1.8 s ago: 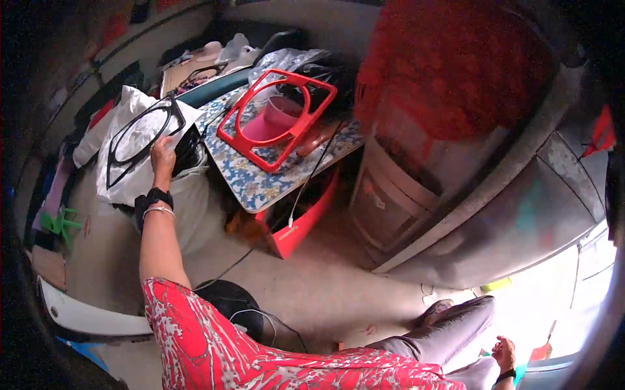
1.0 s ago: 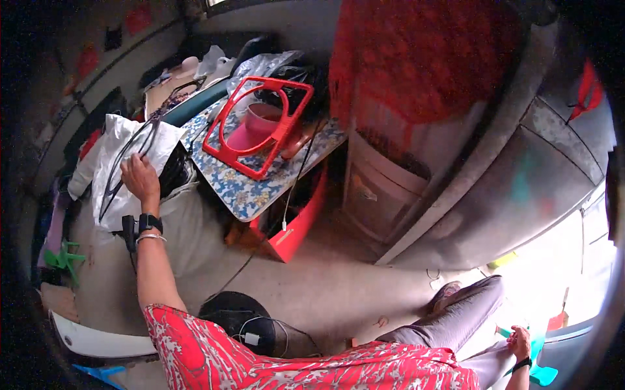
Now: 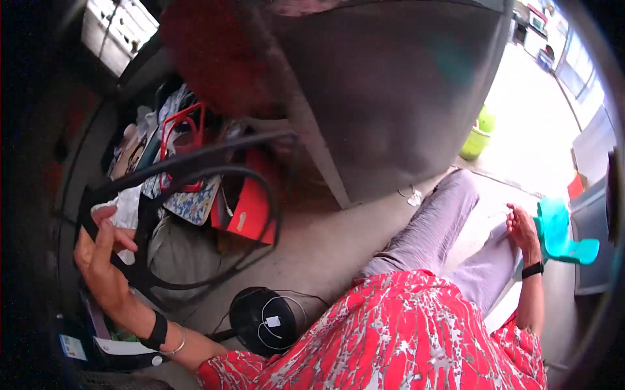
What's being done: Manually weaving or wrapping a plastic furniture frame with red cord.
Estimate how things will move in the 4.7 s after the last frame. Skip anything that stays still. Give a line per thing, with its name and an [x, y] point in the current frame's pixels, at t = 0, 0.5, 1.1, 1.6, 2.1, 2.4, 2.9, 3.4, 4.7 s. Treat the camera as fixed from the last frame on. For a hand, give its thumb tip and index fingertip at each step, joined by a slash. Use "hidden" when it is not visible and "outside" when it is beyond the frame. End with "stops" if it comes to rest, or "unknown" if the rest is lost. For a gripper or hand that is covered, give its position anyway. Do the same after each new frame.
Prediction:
black plastic frame: [195, 214] [397, 132] [503, 194] [512, 212] [519, 195] [509, 200] [485, 188] [485, 184] [476, 183]
left hand: [103, 219]/[112, 210] [226, 46]/[262, 46] [487, 109]/[487, 115] [487, 117]/[486, 122] [506, 217]/[500, 216] [494, 225]/[482, 220] [478, 218]/[467, 212] [479, 216]/[466, 214] [465, 226]/[456, 223]
right hand: [517, 207]/[509, 205] [518, 202]/[506, 201] [541, 254]/[525, 249] [547, 258]/[535, 254] [531, 234]/[513, 234] [524, 234]/[503, 234] [438, 358]/[436, 352] [427, 350]/[424, 349] [424, 318]/[422, 322]

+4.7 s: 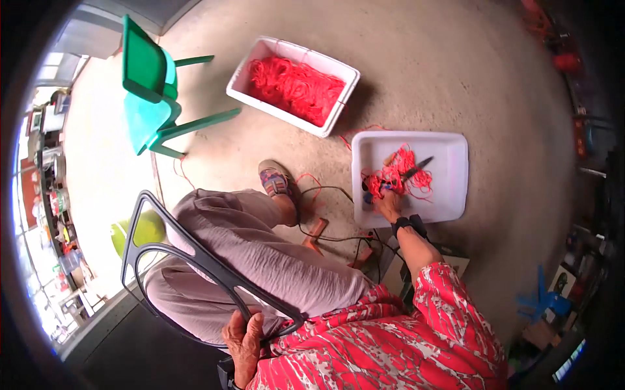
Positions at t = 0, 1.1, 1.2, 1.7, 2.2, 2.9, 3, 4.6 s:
black plastic frame: [200, 278] [206, 269] [210, 270] [211, 272] [199, 283] stops
knotted bunch of cut red cords: [385, 179] [475, 220] [481, 230] [473, 274] [506, 249] [433, 253] [440, 251] [464, 199]
left hand: [258, 314]/[259, 316] [259, 305]/[260, 307] [260, 305]/[261, 308] [254, 294]/[246, 279] [290, 265]/[286, 229] [259, 254]/[270, 244] [253, 257]/[263, 246] unknown
right hand: [374, 198]/[380, 196] [494, 201]/[490, 196] [501, 199]/[497, 195] [509, 186]/[499, 180] [588, 238]/[580, 192] [536, 80]/[518, 49] [526, 78]/[507, 49] [479, 181]/[472, 174]

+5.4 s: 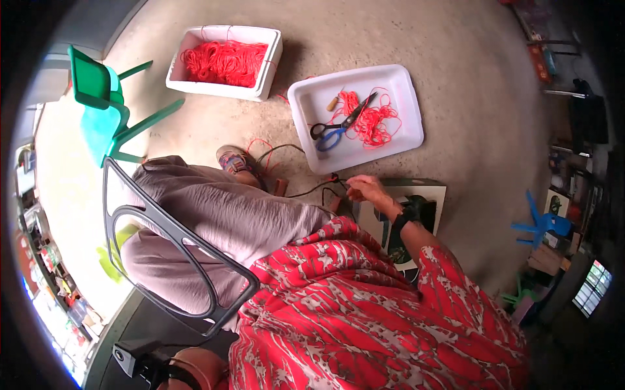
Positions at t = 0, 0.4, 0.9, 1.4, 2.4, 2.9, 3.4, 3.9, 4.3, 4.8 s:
black plastic frame: [168, 253] [168, 253] [168, 253] [141, 261] [140, 266] [160, 277] [115, 297] [139, 264] [149, 260] [141, 283]
thick skein of red cord: hidden hidden hidden hidden [229, 56] [243, 61] [307, 41] [356, 51] [232, 153] [148, 295]
right hand: [352, 180]/[348, 182] [347, 172]/[344, 173] [297, 139]/[294, 142] [251, 71]/[251, 74] [228, 46]/[227, 41] [252, 28]/[235, 40] outside/[266, 0] outside/[305, 1] [193, 45]/[142, 89] [96, 258]/[101, 251]

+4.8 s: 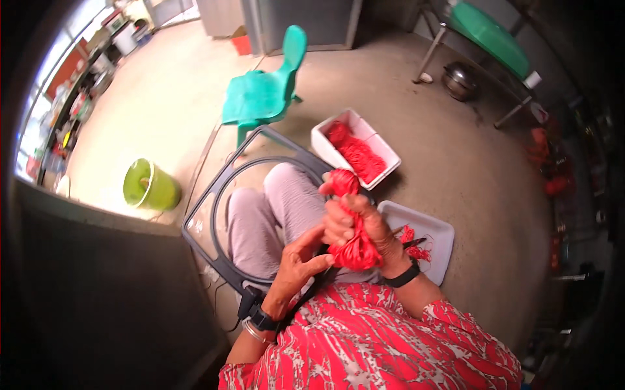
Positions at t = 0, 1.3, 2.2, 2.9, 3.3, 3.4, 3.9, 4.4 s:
thick skein of red cord: [352, 222] [361, 210] [354, 237] [315, 259] [272, 257] [274, 269] [263, 254] [246, 259]
left hand: [337, 259]/[331, 223] [282, 267]/[287, 266] [351, 264]/[327, 225] [309, 280]/[304, 241] [273, 251]/[272, 252] [282, 263]/[273, 269] [267, 247]/[268, 246] [249, 247]/[249, 249]
right hand: [351, 191]/[324, 188] [386, 173]/[350, 166] [345, 253]/[351, 217] [413, 268]/[402, 276] [398, 278]/[394, 280] [401, 282]/[398, 283] [387, 283]/[384, 283] [390, 289]/[387, 288]

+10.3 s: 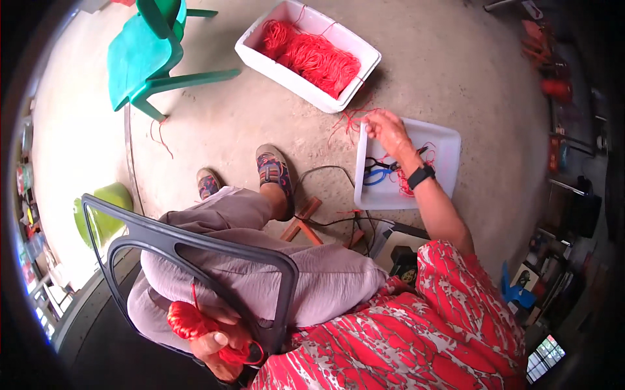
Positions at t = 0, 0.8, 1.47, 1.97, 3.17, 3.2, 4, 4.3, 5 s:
knotted bunch of cut red cords: [405, 182] [405, 182] [405, 182] [405, 182] [405, 182] [405, 182] [406, 172] [403, 174] [454, 194]
thick skein of red cord: [210, 331] [210, 308] [204, 317] [202, 314] [192, 307] [193, 308] [203, 310] [193, 308] [208, 304]
left hand: [217, 333]/[223, 318] [212, 307]/[218, 290] [202, 314]/[210, 295] [197, 303]/[207, 286] [182, 305]/[196, 280] [181, 305]/[196, 280] [183, 315]/[202, 282] [176, 301]/[184, 274] [197, 297]/[208, 273]
right hand: [372, 114]/[371, 115] [389, 177]/[387, 176] [371, 174]/[373, 176] [372, 176]/[375, 175] [389, 180]/[389, 178] [395, 181]/[395, 180] [392, 182]/[392, 176] [398, 164]/[398, 162] [467, 202]/[461, 194]

